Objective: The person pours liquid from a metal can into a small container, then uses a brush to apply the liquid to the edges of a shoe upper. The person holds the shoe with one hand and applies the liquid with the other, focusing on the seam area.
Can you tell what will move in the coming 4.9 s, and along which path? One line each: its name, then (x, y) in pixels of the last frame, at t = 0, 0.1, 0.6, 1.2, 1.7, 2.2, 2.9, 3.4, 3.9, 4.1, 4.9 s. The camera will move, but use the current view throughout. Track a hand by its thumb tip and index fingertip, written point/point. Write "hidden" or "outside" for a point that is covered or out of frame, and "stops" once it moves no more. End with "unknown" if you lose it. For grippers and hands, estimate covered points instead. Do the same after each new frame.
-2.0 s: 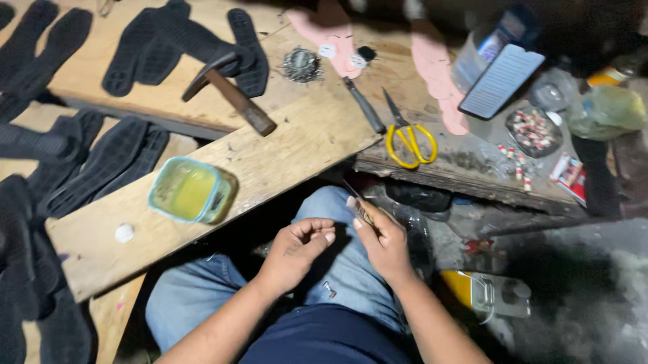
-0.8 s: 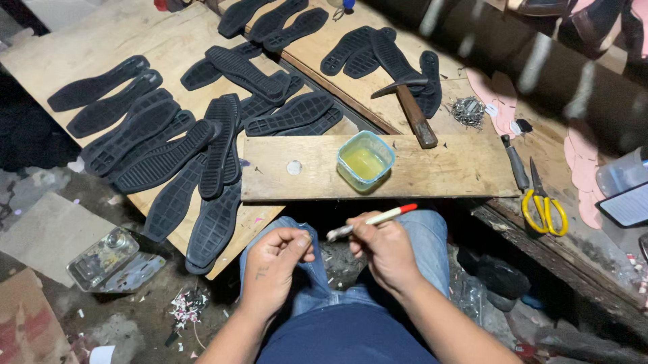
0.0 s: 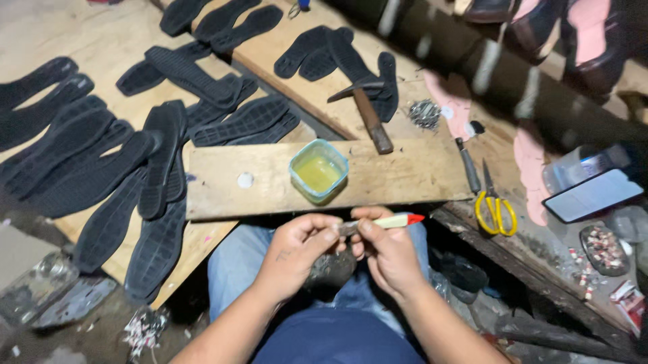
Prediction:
small brush with cream handle and red tip: (381, 223) (376, 226) (412, 217) (325, 257) (313, 243) (338, 229) hidden hidden hidden (395, 147) (350, 150)
black shoe upper with pink bottom on a last: hidden hidden hidden hidden hidden hidden hidden hidden hidden (317, 219) (252, 232)
left hand: (330, 230)/(341, 228) (329, 228)/(337, 230) (303, 241)/(297, 254) (301, 214)/(313, 214) (278, 191)/(292, 192) (266, 224)/(262, 247) (278, 244)/(268, 252) (268, 247)/(263, 242) (263, 215)/(287, 219) (236, 203)/(299, 201) (209, 235)/(266, 220)
right hand: (365, 225)/(359, 217) (371, 221)/(356, 221) (384, 213)/(381, 211) (313, 235)/(299, 246) (307, 251)/(281, 201) (314, 239)/(327, 231) outside outside unknown

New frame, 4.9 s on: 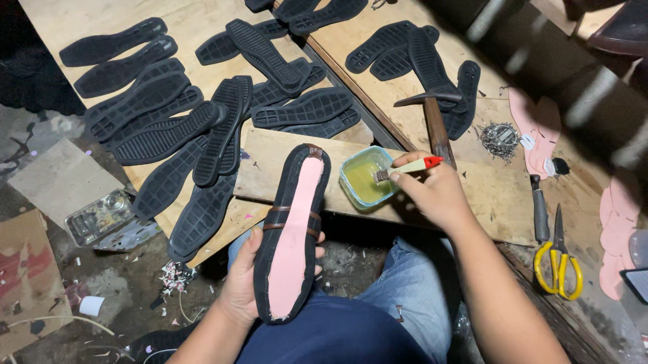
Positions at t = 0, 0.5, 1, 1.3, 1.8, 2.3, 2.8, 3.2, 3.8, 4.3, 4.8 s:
small brush with cream handle and red tip: (409, 168) (396, 167) (389, 167) (386, 169) (436, 188) (441, 184) (424, 195) (415, 206) (419, 206) (413, 213) (410, 220)
black shoe upper with pink bottom on a last: (292, 234) (290, 232) (295, 237) (300, 237) (311, 230) (323, 230) (332, 234) (330, 233) (328, 237) stops
left hand: (251, 228)/(308, 223) (251, 222)/(306, 216) (256, 223)/(310, 227) (263, 223)/(314, 228) (278, 214)/(321, 214) (303, 212)/(330, 200) (319, 226)/(336, 204) (316, 226)/(335, 204) (321, 233)/(330, 208) stops
right hand: (396, 180)/(396, 171) (382, 175)/(390, 171) (375, 178)/(386, 167) (371, 180)/(378, 171) (416, 190)/(416, 184) (441, 182)/(425, 179) (402, 196)/(410, 179) (393, 205)/(398, 189) (396, 205)/(401, 188) (391, 214)/(395, 197) (386, 220)/(390, 205)

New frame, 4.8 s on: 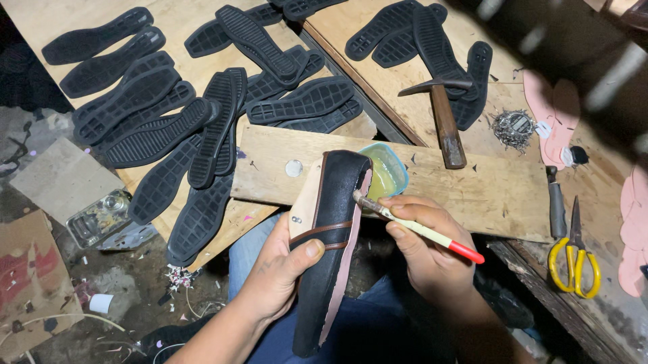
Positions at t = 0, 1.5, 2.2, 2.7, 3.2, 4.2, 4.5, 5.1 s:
small brush with cream handle and red tip: (417, 227) (423, 231) (419, 240) (430, 239) (415, 252) (406, 255) (406, 263) (390, 171)
black shoe upper with pink bottom on a last: (327, 247) (329, 248) (327, 249) (329, 248) (329, 243) (327, 241) (326, 240) (326, 232)
left hand: (319, 245)/(328, 213) (322, 248)/(326, 213) (320, 248)/(323, 215) (325, 252)/(324, 213) (320, 241)/(328, 208) (314, 235)/(327, 209) (311, 232)/(325, 210) (293, 232)/(313, 206)
right hand: (392, 227)/(396, 211) (401, 231)/(401, 216) (395, 243)/(394, 230) (403, 242)/(406, 229) (392, 251)/(394, 239) (381, 254)/(384, 239) (379, 264)/(383, 247) (378, 180)/(385, 172)

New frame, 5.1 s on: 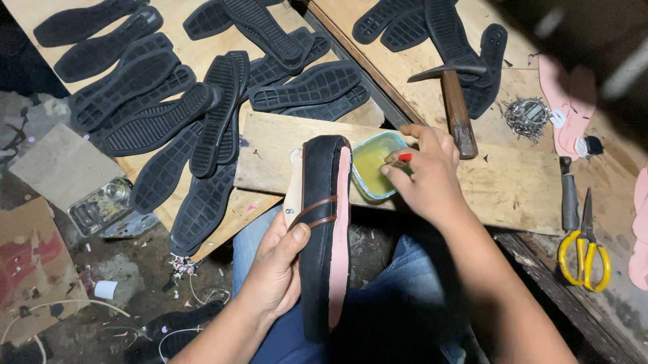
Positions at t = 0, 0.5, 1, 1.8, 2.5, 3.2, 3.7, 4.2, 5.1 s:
small brush with cream handle and red tip: (398, 162) (430, 187) (432, 226) (428, 234) (403, 258) (413, 246) (419, 250) (413, 255) (412, 285)
black shoe upper with pink bottom on a last: (333, 224) (319, 230) (338, 232) (338, 233) (335, 227) (329, 220) (335, 224) (331, 222) (324, 217)
left hand: (300, 226)/(319, 198) (293, 213)/(317, 194) (313, 220)/(337, 194) (320, 225)/(337, 198) (319, 217)/(335, 198) (322, 220)/(326, 195) (322, 218)/(334, 194) (321, 215)/(333, 195) (314, 206)/(323, 186)
right hand: (385, 171)/(393, 163) (414, 191)/(416, 180) (407, 234)/(408, 216) (399, 237)/(404, 223) (377, 256)/(384, 235) (382, 248)/(390, 229) (388, 250)/(398, 231) (384, 255)/(390, 236) (383, 286)/(386, 266)

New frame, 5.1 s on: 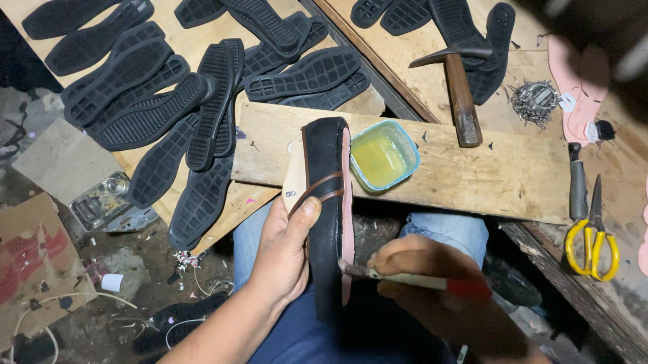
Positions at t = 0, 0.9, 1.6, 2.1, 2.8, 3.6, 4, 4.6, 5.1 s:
small brush with cream handle and red tip: (415, 280) (431, 162) (439, 198) (431, 219) (428, 220) (416, 261) (421, 232) (415, 246) (419, 265)
black shoe upper with pink bottom on a last: (324, 210) (305, 201) (329, 199) (328, 202) (326, 198) (319, 197) (320, 199) (316, 198) (312, 200)
left hand: (314, 200)/(323, 179) (269, 192)/(299, 172) (317, 210)/(302, 154) (323, 216)/(297, 158) (326, 212)/(291, 158) (314, 202)/(289, 157) (315, 200)/(293, 161) (312, 195)/(295, 158) (310, 191)/(296, 162)
right hand: (385, 281)/(388, 260) (416, 172)/(418, 166) (421, 206)/(417, 189) (406, 219)/(407, 204) (402, 223)/(405, 205) (385, 264)/(393, 242) (394, 237)/(398, 216) (385, 251)/(389, 229) (386, 268)/(391, 251)

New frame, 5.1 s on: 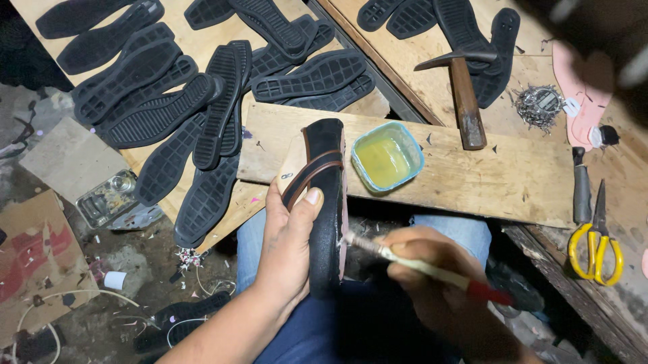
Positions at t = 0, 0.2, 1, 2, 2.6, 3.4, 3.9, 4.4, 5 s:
small brush with cream handle and red tip: (423, 267) (420, 240) (412, 259) (416, 269) (407, 277) (405, 289) (396, 296) (447, 273) (425, 164)
black shoe upper with pink bottom on a last: (318, 201) (321, 203) (317, 199) (317, 197) (313, 194) (313, 195) (312, 194) (301, 208) (277, 200)
left hand: (316, 193)/(303, 163) (318, 198)/(300, 165) (315, 190)/(300, 163) (312, 180)/(307, 163) (306, 178)/(301, 164) (305, 178)/(302, 167) (303, 178)/(302, 166) (270, 184)/(281, 164) (234, 173)/(267, 161)
right hand: (391, 270)/(396, 253) (393, 242)/(396, 224) (382, 262)/(391, 241) (385, 270)/(394, 247) (377, 279)/(383, 260) (373, 284)/(377, 272) (369, 288)/(373, 278) (402, 259)/(413, 249) (409, 171)/(411, 161)

